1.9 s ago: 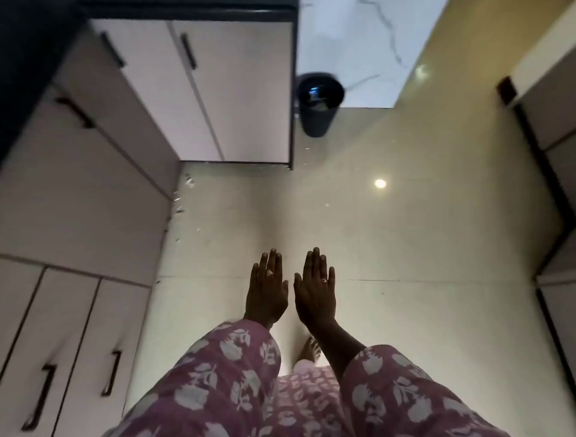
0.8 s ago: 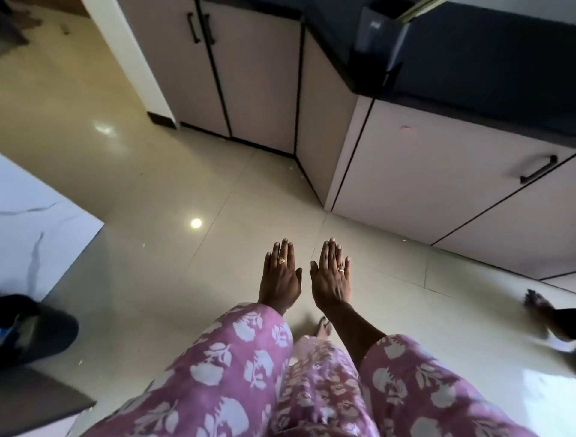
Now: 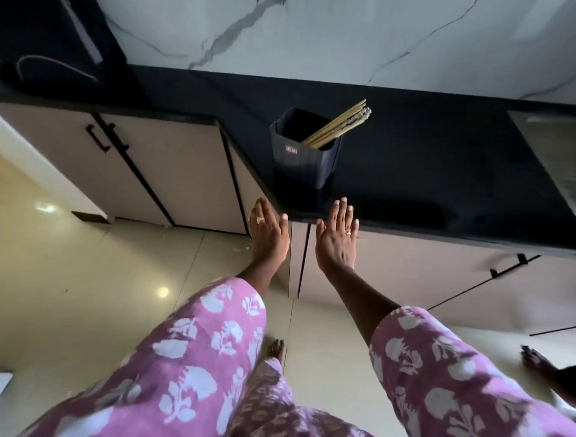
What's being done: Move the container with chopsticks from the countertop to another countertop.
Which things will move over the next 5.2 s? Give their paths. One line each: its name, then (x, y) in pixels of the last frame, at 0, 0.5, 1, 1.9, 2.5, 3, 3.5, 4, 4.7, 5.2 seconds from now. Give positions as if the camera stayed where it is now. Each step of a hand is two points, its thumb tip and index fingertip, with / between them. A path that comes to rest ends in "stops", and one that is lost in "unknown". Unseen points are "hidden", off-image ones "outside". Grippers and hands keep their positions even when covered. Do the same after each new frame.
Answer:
dark ribbed chopstick container: (306, 149) (307, 137) (310, 159) (255, 416) outside hidden hidden hidden hidden hidden
left hand: (281, 215)/(261, 198) (281, 131)/(272, 131) (285, 148)/(279, 152) outside outside unknown
right hand: (321, 221)/(340, 200) (314, 152)/(336, 147) (333, 157)/(338, 163) outside/(283, 412) outside unknown

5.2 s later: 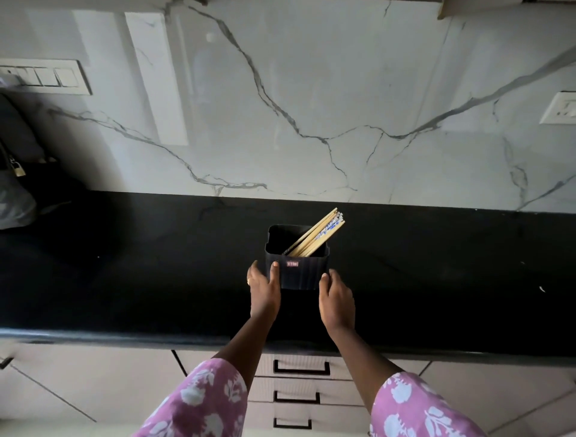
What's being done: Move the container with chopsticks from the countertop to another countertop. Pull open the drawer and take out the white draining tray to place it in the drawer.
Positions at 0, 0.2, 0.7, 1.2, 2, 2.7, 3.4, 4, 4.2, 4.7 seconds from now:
beige drawer with black handle: (301, 366) (301, 366) (301, 366) (300, 365) outside outside outside stops
white slotted draining tray: hidden hidden hidden hidden (295, 359) (295, 359) (295, 359) (304, 423) (307, 427) outside
left hand: (274, 262)/(255, 259) (278, 303)/(280, 293) (285, 383)/(288, 364) (291, 371)/(288, 366) outside outside outside outside outside outside
right hand: (325, 274)/(330, 269) (308, 326)/(310, 328) (304, 392)/(302, 372) (305, 374)/(302, 368) outside outside outside outside (366, 430)/(379, 415) outside

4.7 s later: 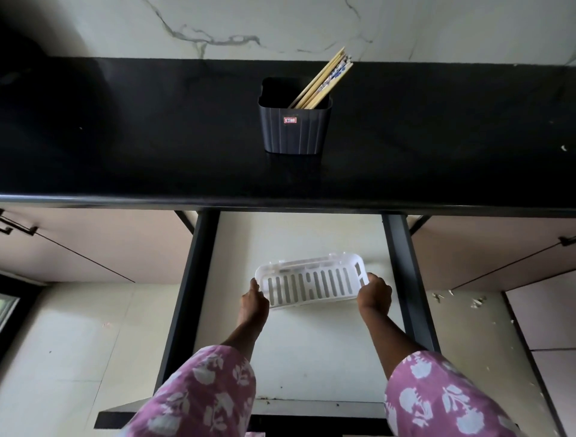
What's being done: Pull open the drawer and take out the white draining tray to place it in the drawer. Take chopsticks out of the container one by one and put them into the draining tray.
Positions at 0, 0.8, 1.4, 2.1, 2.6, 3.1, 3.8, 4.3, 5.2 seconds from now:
dark ribbed chopstick container: (294, 119) (294, 119) (300, 120) (344, 130) stops
wooden chopstick with blue-patterned end: hidden hidden hidden hidden (382, 108) (412, 70) (311, 214) (310, 279) (308, 273)
left hand: (252, 298)/(258, 284) (251, 180)/(233, 165) (275, 182)/(249, 163) (273, 184)/(253, 166) (273, 186)/(252, 168) (269, 185)/(251, 168) (269, 183)/(255, 164) (266, 185)/(252, 165) (266, 187)/(250, 166)
right hand: (373, 291)/(363, 284) (340, 156)/(356, 128) (332, 119)/(333, 117) (387, 111)/(391, 118) (379, 111)/(384, 116) (426, 56)/(423, 64) (303, 199)/(300, 202) (305, 285)/(301, 292) (297, 309)/(300, 302)

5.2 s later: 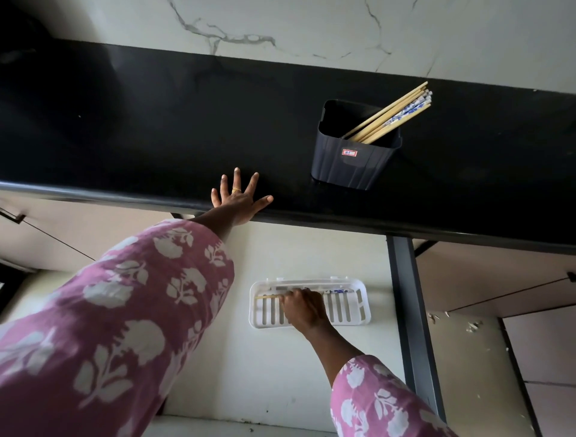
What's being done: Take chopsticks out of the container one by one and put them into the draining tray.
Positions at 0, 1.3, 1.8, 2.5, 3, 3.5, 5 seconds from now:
wooden chopstick with blue-patterned end: (306, 294) (307, 307) stops
wooden chopstick with blue-patterned end: hidden hidden hidden (404, 124) (433, 77) (360, 143) (305, 305)
right hand: (290, 330)/(295, 323) (292, 310)/(310, 305) (404, 126)/(410, 129) (410, 116)/(409, 123) (465, 45)/(460, 56) (381, 109)/(377, 115) (295, 305)/(291, 305)

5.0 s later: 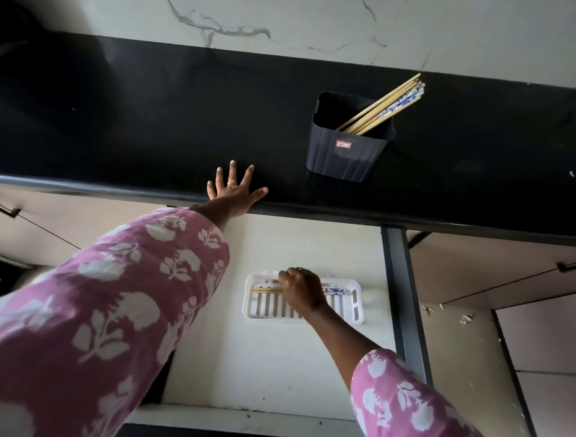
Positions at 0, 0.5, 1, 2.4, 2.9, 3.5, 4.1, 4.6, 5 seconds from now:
wooden chopstick with blue-patterned end: hidden hidden hidden (431, 71) (321, 204) (305, 300) (301, 297) stops
right hand: (292, 292)/(288, 292) (365, 187)/(361, 188) (403, 116)/(409, 126) (488, 45)/(482, 40) (311, 178)/(309, 174) (288, 297)/(280, 298) (275, 298)/(277, 301) (351, 166)/(352, 177) (431, 91)/(431, 98)

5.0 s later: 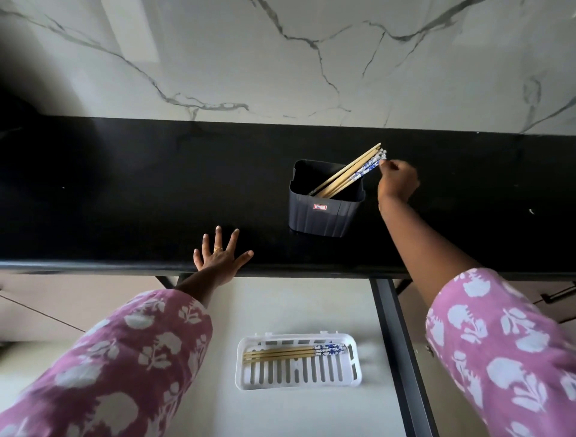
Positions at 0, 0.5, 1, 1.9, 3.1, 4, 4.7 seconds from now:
wooden chopstick with blue-patterned end: hidden (351, 182) (383, 162) (325, 176) (288, 351) (289, 360) (287, 368)
left hand: (251, 252)/(236, 230) (249, 254)/(234, 231) (244, 244)/(227, 231) (302, 115)/(307, 102) (246, 251)/(231, 240) (258, 256)/(237, 237) (258, 259)/(238, 245)
right hand: (383, 159)/(384, 163) (381, 161)/(377, 163) (446, 117)/(442, 118) (362, 229)/(363, 242) (296, 350)/(294, 351) (296, 363)/(289, 367) (328, 300)/(319, 298)

